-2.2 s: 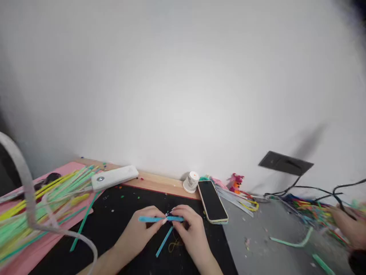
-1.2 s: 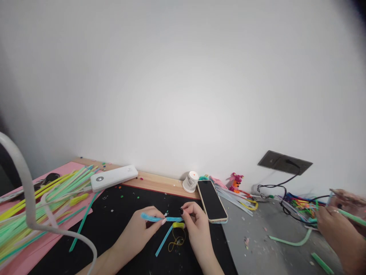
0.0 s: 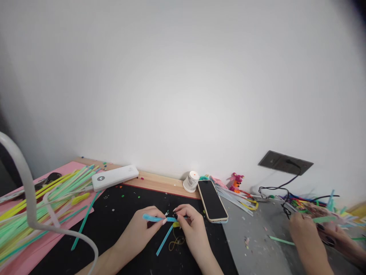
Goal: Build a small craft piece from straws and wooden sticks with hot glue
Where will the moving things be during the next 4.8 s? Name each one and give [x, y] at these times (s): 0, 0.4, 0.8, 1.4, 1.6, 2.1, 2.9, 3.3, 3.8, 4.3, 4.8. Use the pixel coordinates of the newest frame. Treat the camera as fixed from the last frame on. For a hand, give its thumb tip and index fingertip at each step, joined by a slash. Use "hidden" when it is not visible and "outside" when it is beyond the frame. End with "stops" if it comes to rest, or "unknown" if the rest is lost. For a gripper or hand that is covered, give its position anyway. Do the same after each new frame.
light blue pipe cleaner: [162, 219] [164, 219] [163, 218] [156, 217] [157, 215] [153, 220] [160, 223] [162, 223] [172, 219] [171, 214] [163, 218]
left hand: [165, 217]/[166, 227] [165, 217]/[165, 226] [164, 216]/[165, 224] [163, 215]/[169, 215] [161, 214]/[168, 214] [160, 215]/[166, 213] [155, 209]/[162, 209] [159, 210]/[164, 208] [165, 232]/[172, 201] [164, 239]/[177, 208] [161, 213]/[167, 200]
right hand: [179, 214]/[177, 221] [201, 200]/[200, 212] [192, 201]/[191, 217] [185, 209]/[178, 213] [187, 208]/[180, 203] [186, 206]/[183, 203] [184, 205]/[176, 216] [188, 204]/[176, 235] [172, 222]/outside [168, 223]/outside [170, 230]/[172, 274]

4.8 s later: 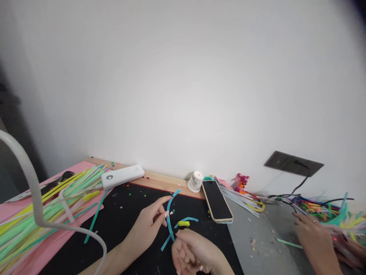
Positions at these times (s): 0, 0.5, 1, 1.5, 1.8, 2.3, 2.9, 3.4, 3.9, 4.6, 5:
light blue pipe cleaner: [168, 216] [174, 216] [172, 213] [173, 211] [183, 207] [178, 210] [168, 216] [169, 211] [171, 220] [170, 224] [171, 224]
left hand: [167, 212]/[172, 199] [176, 225]/[180, 210] [175, 220]/[177, 203] [174, 218]/[178, 205] [159, 196]/[159, 193] [166, 204]/[154, 215] [170, 208]/[171, 204] [165, 200]/[168, 197] [170, 210]/[174, 211] [171, 218]/[172, 234] [172, 220]/[171, 238]
right hand: [175, 228]/[177, 272] [169, 235]/[177, 266] [171, 238]/[178, 256] [176, 228]/[174, 230] [185, 215]/[188, 223] [182, 219]/[183, 226] [176, 224]/[171, 222] [182, 212]/[182, 214] [183, 210]/[182, 213] [177, 211]/[177, 218] [178, 211]/[180, 216]

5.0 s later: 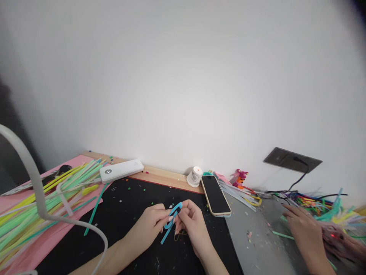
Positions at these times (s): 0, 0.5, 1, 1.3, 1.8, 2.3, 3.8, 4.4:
light blue pipe cleaner: [171, 218] [173, 218] [173, 215] [174, 214] [176, 211] [176, 212] [174, 211] [173, 209]
left hand: [171, 215]/[170, 231] [170, 218]/[174, 231] [170, 219]/[179, 208] [171, 217]/[178, 214] [170, 214]/[176, 211] [171, 215]/[172, 218] [169, 212]/[174, 218] [170, 209]/[172, 214]
right hand: [178, 206]/[180, 211] [178, 204]/[180, 213] [182, 203]/[184, 211] [182, 203]/[184, 212] [185, 202]/[187, 210] [183, 204]/[186, 211] [176, 208]/[179, 212] [176, 207]/[180, 211]

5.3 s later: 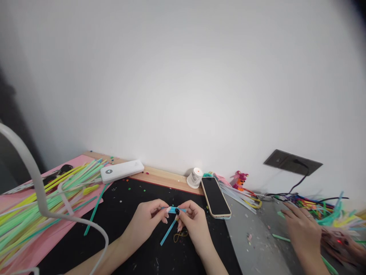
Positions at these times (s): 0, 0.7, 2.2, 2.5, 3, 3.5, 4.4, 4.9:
light blue pipe cleaner: [173, 210] [172, 209] [169, 208] [161, 206] [165, 210] [163, 212] [161, 213] [170, 214]
pink hot glue gun: [335, 241] [335, 241] [335, 241] [335, 241] [250, 229] [249, 227] [215, 205] [180, 211]
left hand: [169, 209]/[170, 214] [167, 206]/[170, 213] [171, 204]/[173, 206] [167, 196]/[167, 206] [171, 205]/[170, 213] [169, 201]/[168, 198] [166, 198]/[164, 202] [168, 201]/[171, 199]
right hand: [177, 208]/[180, 210] [178, 210]/[180, 211] [172, 215]/[175, 215] [188, 204]/[186, 205] [269, 237]/[253, 219] [257, 237]/[249, 226] [210, 206]/[205, 195] [179, 214]/[179, 217]

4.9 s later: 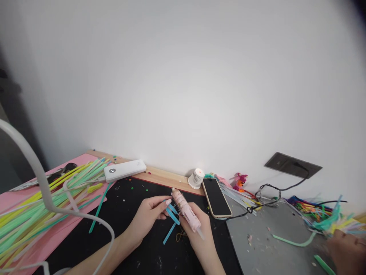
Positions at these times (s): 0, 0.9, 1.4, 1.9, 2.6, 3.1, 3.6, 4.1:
light blue pipe cleaner: [172, 213] [175, 214] [178, 216] [180, 211] [172, 194] stops
pink hot glue gun: [186, 211] [194, 209] [197, 209] [194, 209] [190, 210] stops
left hand: [171, 201]/[173, 199] [172, 209]/[178, 203] [173, 215]/[178, 222] [172, 215]/[170, 225] [165, 201]/[166, 202] [165, 203]/[167, 204] stops
right hand: [181, 214]/[181, 216] [188, 215]/[185, 210] [190, 212]/[187, 208] unknown

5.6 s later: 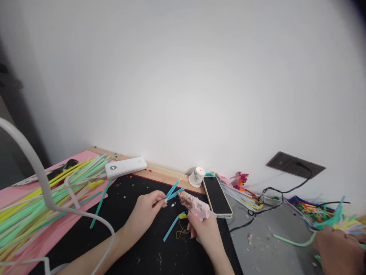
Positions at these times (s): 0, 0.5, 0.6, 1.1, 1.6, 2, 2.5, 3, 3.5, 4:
light blue pipe cleaner: [173, 191] [173, 191] [173, 191] [173, 192] [173, 193] [172, 193] [173, 193] [173, 194] [175, 194] [178, 198]
pink hot glue gun: [195, 205] [196, 205] [197, 205] [198, 204] [199, 204] [199, 204] [204, 201] [231, 212] [251, 225] [250, 217]
right hand: [189, 212]/[186, 210] [191, 212]/[188, 209] [190, 211]/[188, 210] [191, 210]/[191, 214] [192, 209]/[192, 214] [192, 209]/[192, 212] [197, 207]/[194, 213] [225, 217]/[224, 212] [251, 232]/[252, 232] [226, 221]/[223, 218]

